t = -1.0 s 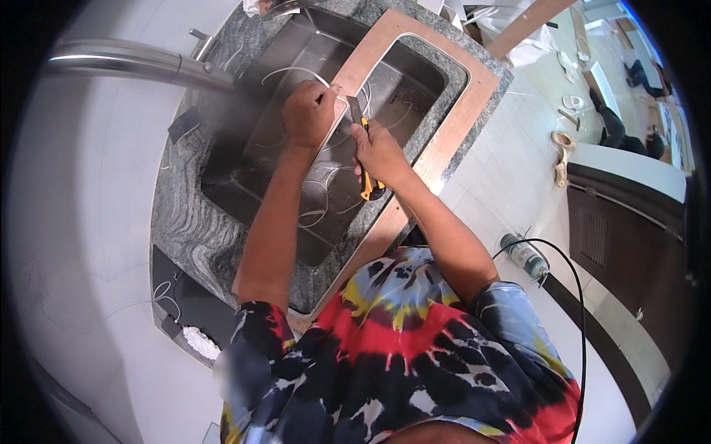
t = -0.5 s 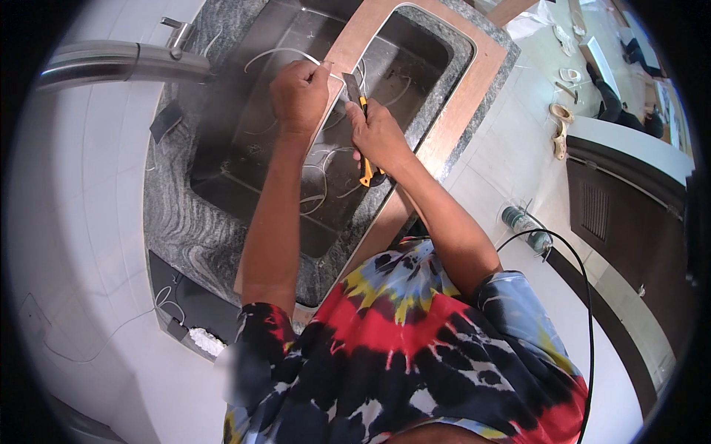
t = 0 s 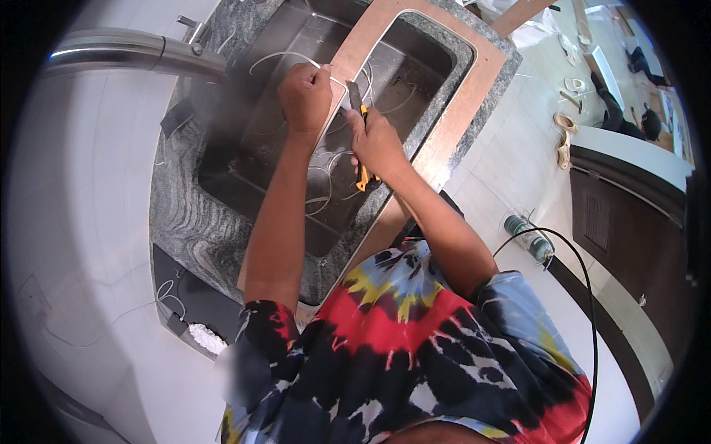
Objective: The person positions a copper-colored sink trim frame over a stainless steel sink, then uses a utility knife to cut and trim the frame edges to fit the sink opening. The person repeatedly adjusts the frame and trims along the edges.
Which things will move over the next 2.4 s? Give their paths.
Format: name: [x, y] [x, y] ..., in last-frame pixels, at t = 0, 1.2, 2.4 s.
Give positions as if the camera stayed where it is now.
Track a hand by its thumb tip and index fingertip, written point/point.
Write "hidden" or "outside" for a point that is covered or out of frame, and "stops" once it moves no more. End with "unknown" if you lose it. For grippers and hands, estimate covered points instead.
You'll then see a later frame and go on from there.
yellow and black utility knife: [360, 137] [352, 145] [348, 147]
thin white edge strip: [298, 54] [294, 68] [293, 68]
left hand: [327, 70]/[319, 83] [311, 68]/[309, 82] [306, 68]/[309, 79]
right hand: [348, 114]/[357, 131] [340, 119]/[353, 132] [333, 123]/[345, 139]

